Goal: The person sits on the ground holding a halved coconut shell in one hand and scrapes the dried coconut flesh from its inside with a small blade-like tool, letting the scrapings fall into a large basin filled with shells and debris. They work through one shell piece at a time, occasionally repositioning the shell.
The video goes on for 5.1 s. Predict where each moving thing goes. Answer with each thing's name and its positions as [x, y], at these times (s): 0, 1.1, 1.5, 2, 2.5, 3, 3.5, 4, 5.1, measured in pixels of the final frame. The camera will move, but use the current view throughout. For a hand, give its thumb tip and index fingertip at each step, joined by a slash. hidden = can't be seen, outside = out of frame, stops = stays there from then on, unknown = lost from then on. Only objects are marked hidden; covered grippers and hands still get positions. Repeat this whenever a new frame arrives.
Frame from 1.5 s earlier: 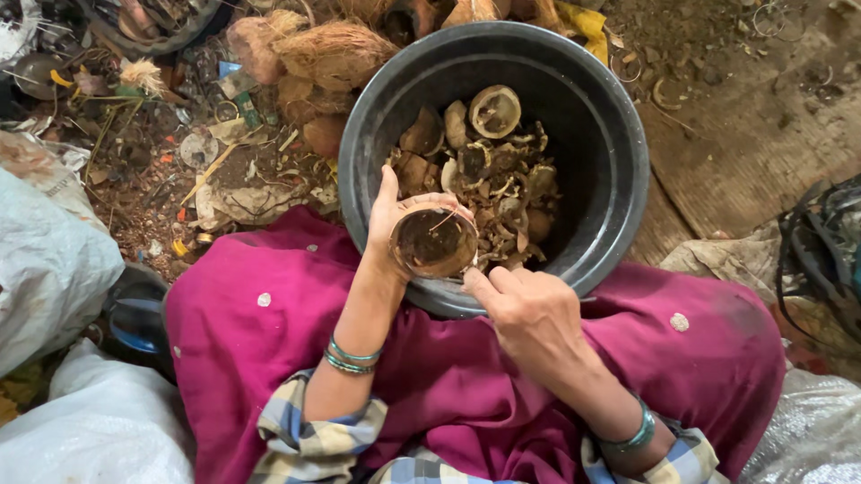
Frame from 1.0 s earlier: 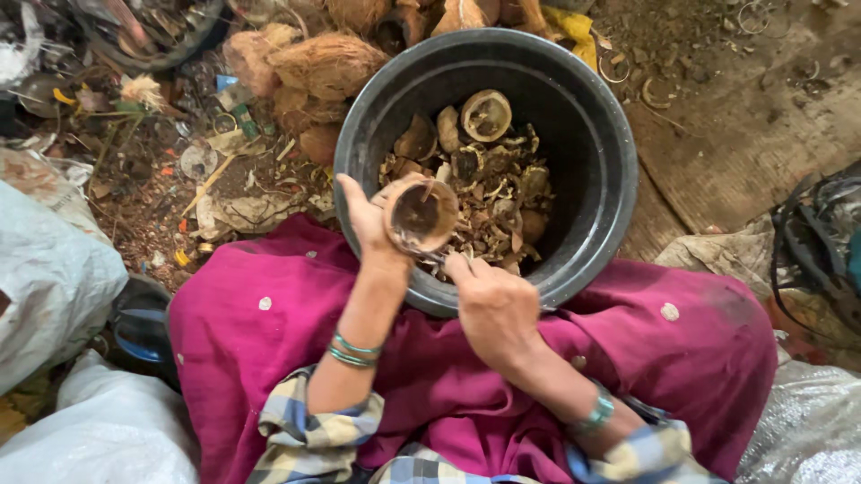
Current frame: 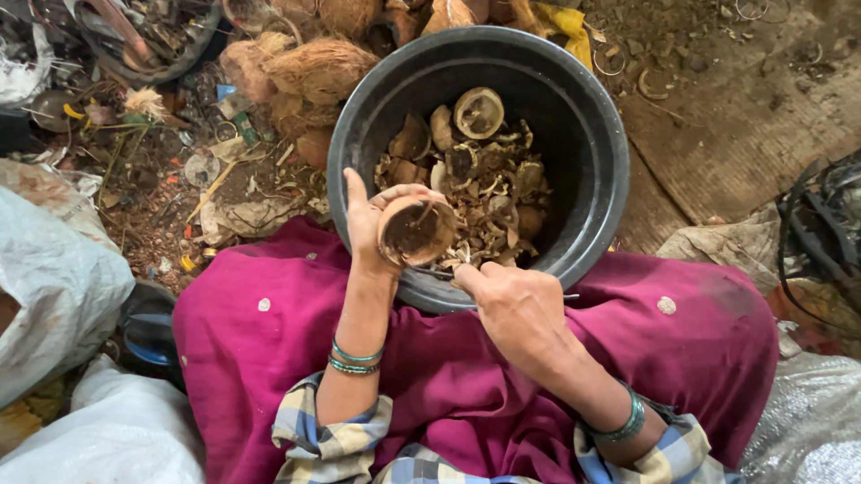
halved coconut shell: [417, 230] [422, 253] [419, 251] [424, 267] [411, 240] [412, 248] [414, 255] [416, 259] [413, 246]
flat metal scraping blade: [445, 276] [480, 277] [451, 303] [441, 295] [430, 286] [445, 292] [427, 299] [425, 297] [465, 277]
left hand: [341, 165]/[423, 188] [328, 209]/[418, 210] [342, 193]/[421, 212] [368, 186]/[439, 234] [324, 189]/[412, 199] [336, 192]/[415, 205] [341, 190]/[418, 211] [345, 191]/[423, 221] [327, 199]/[414, 206]
right hand: [477, 286]/[465, 283] [494, 290]/[501, 291] [484, 315]/[472, 311] [471, 316]/[457, 305] [456, 305]/[447, 296] [473, 306]/[466, 301] [442, 312]/[449, 308] [450, 308]/[449, 304] [486, 292]/[490, 290]

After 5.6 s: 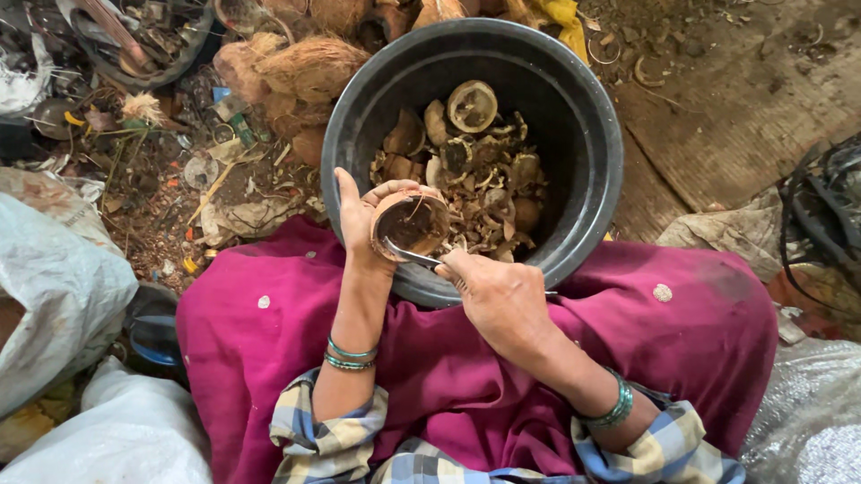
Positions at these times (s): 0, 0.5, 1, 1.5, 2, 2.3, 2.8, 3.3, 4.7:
halved coconut shell: [410, 226] [402, 220] [413, 223] [408, 221] [408, 220] [412, 222] [397, 218] [406, 177] [410, 216]
flat metal scraping blade: [425, 261] [426, 263] [441, 254] [443, 245] [452, 232] [464, 231] [477, 223] [466, 207] [452, 203]
left hand: [333, 163]/[413, 181] [326, 166]/[402, 177] [334, 166]/[413, 185] [325, 172]/[409, 184] [328, 179]/[413, 186] [335, 198]/[418, 193] [306, 179]/[388, 180] [345, 155]/[401, 151] [335, 186]/[414, 162]
right hand: [444, 275]/[450, 270] [449, 273]/[454, 276] [461, 264]/[466, 264] [469, 246]/[469, 250] [465, 244]/[483, 249] [479, 243]/[491, 248] [495, 237]/[507, 240] [487, 228]/[491, 216] [445, 236]/[445, 218]

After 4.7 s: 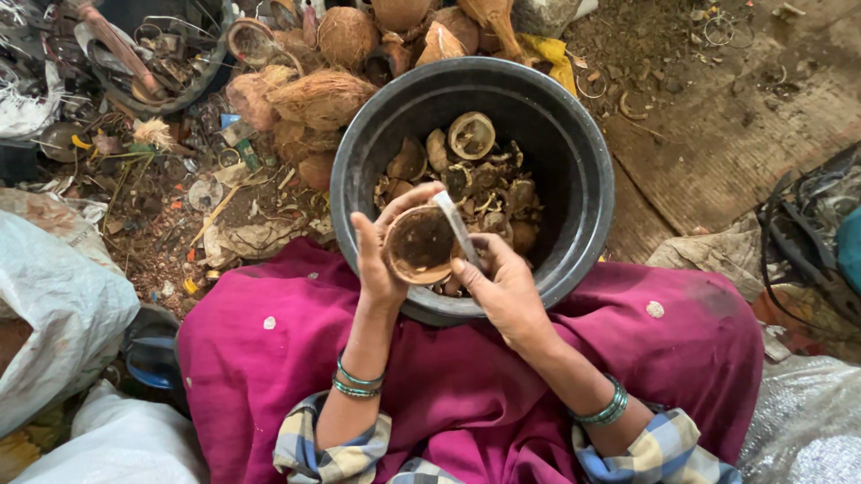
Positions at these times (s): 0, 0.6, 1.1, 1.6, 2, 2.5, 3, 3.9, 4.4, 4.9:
halved coconut shell: [421, 243] [423, 257] [434, 247] [431, 242] [408, 260] [406, 258] [397, 256] [419, 226] [422, 228] [401, 248]
flat metal scraping blade: [460, 231] [440, 293] [438, 280] [449, 279] [439, 292] [434, 293] [428, 292] [453, 259] [458, 249] [436, 270]
left hand: [352, 216]/[425, 193] [358, 210]/[435, 218] [399, 199]/[443, 216] [355, 195]/[426, 198] [342, 214]/[418, 214] [379, 221]/[422, 214] [360, 215]/[413, 212] [455, 257]/[419, 194] [455, 256]/[426, 198] [363, 219]/[411, 206]
right hand: [454, 262]/[453, 245] [482, 310]/[468, 298] [472, 301]/[460, 285] [487, 293]/[475, 286] [474, 310]/[457, 291] [474, 302]/[454, 292] [466, 306]/[448, 297] [458, 274]/[458, 263] [470, 265]/[469, 258] [447, 282]/[452, 296]

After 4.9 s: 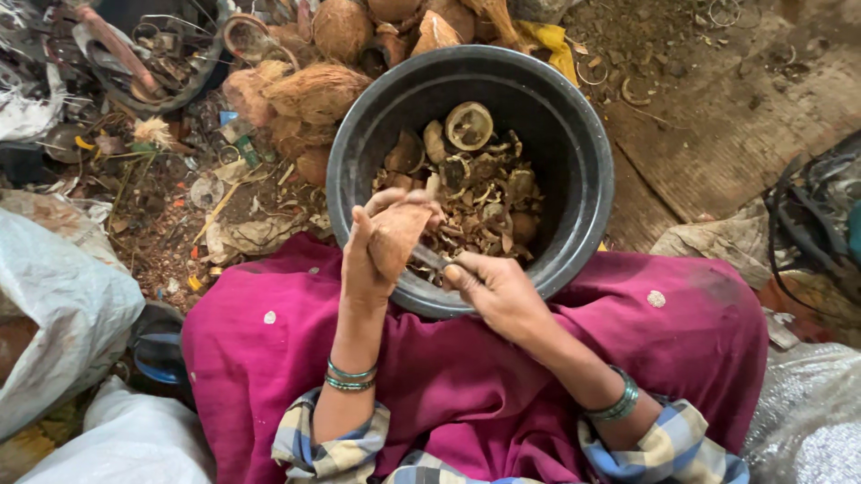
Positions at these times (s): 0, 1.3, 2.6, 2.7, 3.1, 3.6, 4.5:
halved coconut shell: [398, 238] [452, 225] [450, 218] [448, 214] [443, 209] [444, 217] [434, 207]
flat metal scraping blade: [435, 259] [493, 214] [500, 216] [499, 208] [490, 202] stops
left hand: [359, 210]/[407, 196] [453, 252]/[455, 194] [451, 248]/[451, 187] [456, 241]/[445, 180] [461, 238]/[436, 176] [449, 245]/[438, 182] [443, 237]/[424, 173]
right hand: [445, 271]/[451, 286] [508, 231]/[519, 238] [519, 228]/[532, 226] [517, 224]/[524, 219] [512, 236]/[511, 217] [513, 235]/[508, 228] [510, 229]/[503, 210]

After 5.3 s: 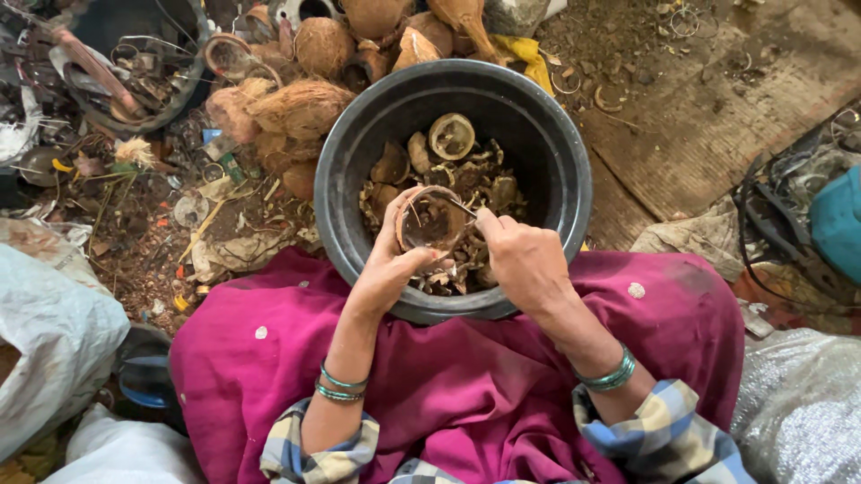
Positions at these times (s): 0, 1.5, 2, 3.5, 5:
halved coconut shell: [432, 222] [426, 212] [493, 241] [519, 223] [469, 219]
flat metal scraping blade: [465, 208] [496, 187] [511, 189] [547, 171] [498, 191]
left hand: [432, 254]/[419, 190] [424, 226]/[411, 181] [448, 284]/[437, 244] [514, 385]/[531, 369] [418, 179]/[466, 175]
right hand: [494, 238]/[486, 220] [499, 212]/[503, 189] [516, 220]/[509, 208] [537, 199]/[549, 187] [488, 209]/[480, 191]

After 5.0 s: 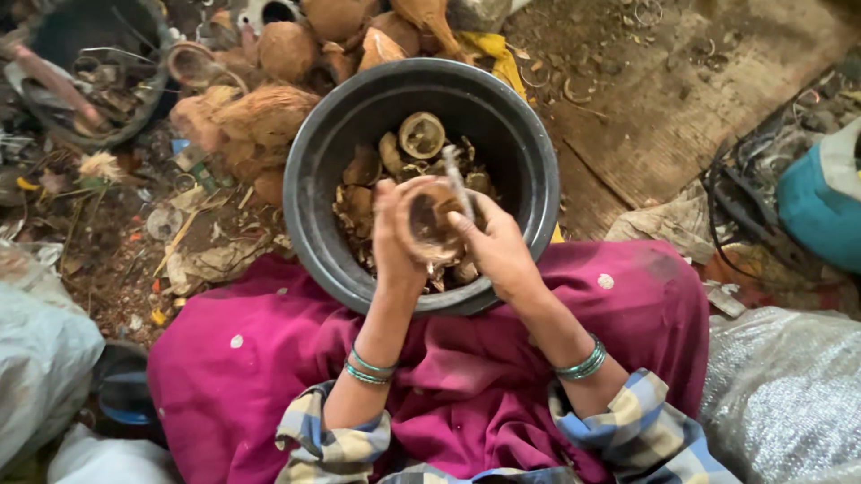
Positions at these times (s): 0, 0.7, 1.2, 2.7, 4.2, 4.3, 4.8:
halved coconut shell: [433, 221] [390, 250] [397, 254] [386, 244] [380, 244] [384, 247] [399, 267]
flat metal scraping blade: [460, 191] [436, 280] [427, 277] [423, 258] [423, 252] [426, 270] hidden
left hand: [379, 183]/[428, 176] [338, 189]/[400, 213] [352, 185]/[413, 211] [312, 197]/[385, 205] [298, 198]/[379, 200] [305, 194]/[385, 202] [339, 193]/[412, 234]
right hand: [451, 210]/[443, 192] [467, 290]/[448, 279] [459, 289]/[445, 277] [454, 268]/[449, 268] [450, 262]/[445, 261] [457, 275]/[448, 274] [433, 304]/[433, 300]

